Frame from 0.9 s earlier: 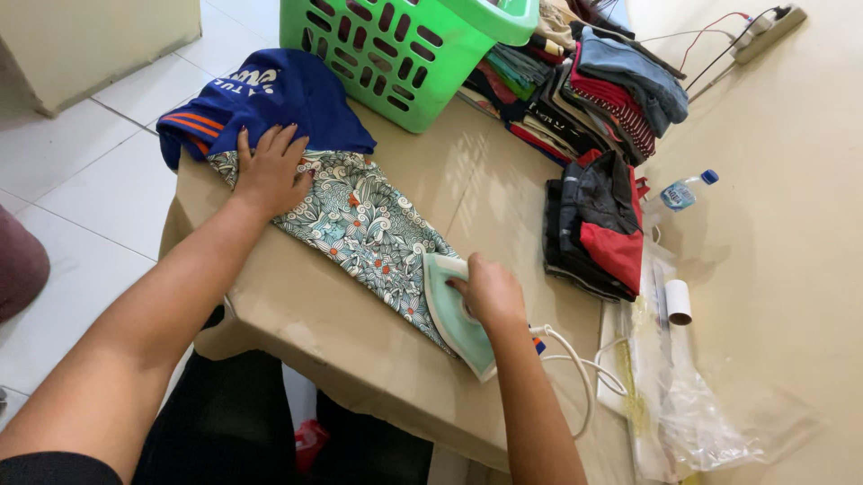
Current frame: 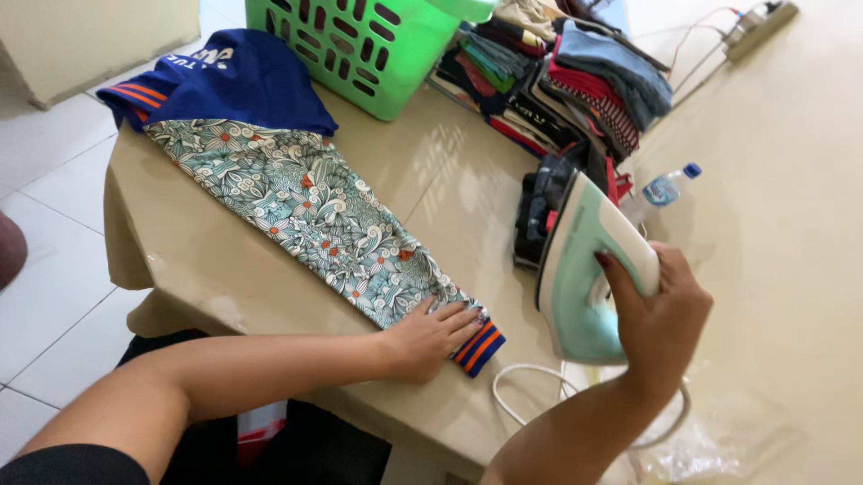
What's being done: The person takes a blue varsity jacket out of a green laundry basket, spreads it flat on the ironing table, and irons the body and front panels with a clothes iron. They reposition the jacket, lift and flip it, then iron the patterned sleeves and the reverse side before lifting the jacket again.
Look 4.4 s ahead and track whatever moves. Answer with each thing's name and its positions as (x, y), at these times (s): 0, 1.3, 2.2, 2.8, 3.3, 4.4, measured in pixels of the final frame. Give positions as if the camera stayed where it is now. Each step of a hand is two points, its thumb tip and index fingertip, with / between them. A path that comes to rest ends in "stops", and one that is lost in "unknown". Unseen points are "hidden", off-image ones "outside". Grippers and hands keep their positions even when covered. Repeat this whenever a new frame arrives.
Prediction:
mint green and white clothes iron: (588, 272) (491, 259) (357, 232) (331, 203) (296, 198) (314, 195)
blue varsity jacket with patterned sleeves: (267, 159) (267, 159) (267, 159) (263, 156) (251, 148) (246, 145)
left hand: (436, 359)/(477, 321) (234, 179)/(223, 154) (210, 189)/(199, 148) (212, 148)/(206, 127) (197, 136)/(185, 117) (195, 138)/(189, 122)
right hand: (603, 253)/(633, 248) (487, 244)/(520, 225) (356, 218)/(386, 201) (329, 185)/(354, 161) (301, 193)/(324, 166) (315, 170)/(344, 153)

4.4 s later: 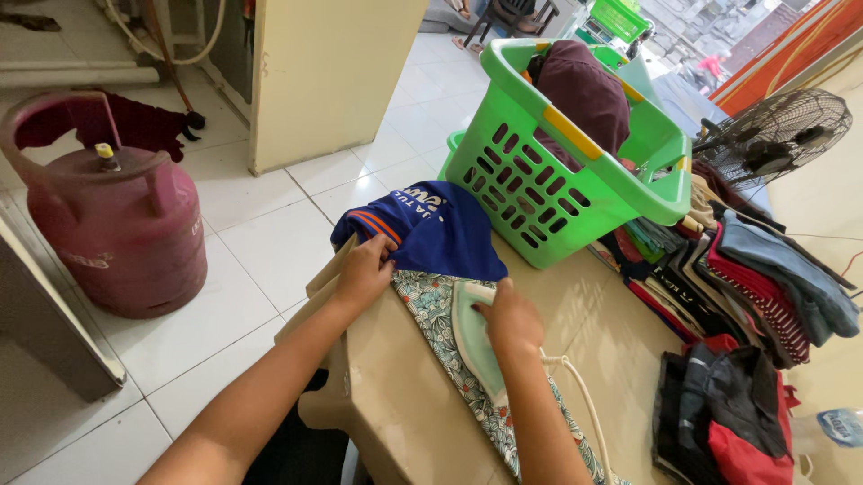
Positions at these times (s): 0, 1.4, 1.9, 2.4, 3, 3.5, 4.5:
mint green and white clothes iron: (479, 338) (632, 409) (663, 397) (668, 390) (672, 393) (691, 407) (691, 407)
blue varsity jacket with patterned sleeves: (431, 276) (442, 292) (441, 291) (438, 291) (443, 292) (445, 289) (445, 307)
left hand: (393, 259)/(393, 246) (393, 256)/(392, 242) (388, 256)/(388, 240) (386, 256)/(385, 240) (396, 257)/(392, 241) (413, 262)/(410, 234) (317, 269)/(302, 247)
right hand: (475, 306)/(503, 297) (629, 381)/(653, 370) (684, 389)/(686, 395) (679, 379)/(688, 387) (683, 388)/(736, 405) (466, 368)/(500, 328) (616, 389)/(609, 373)

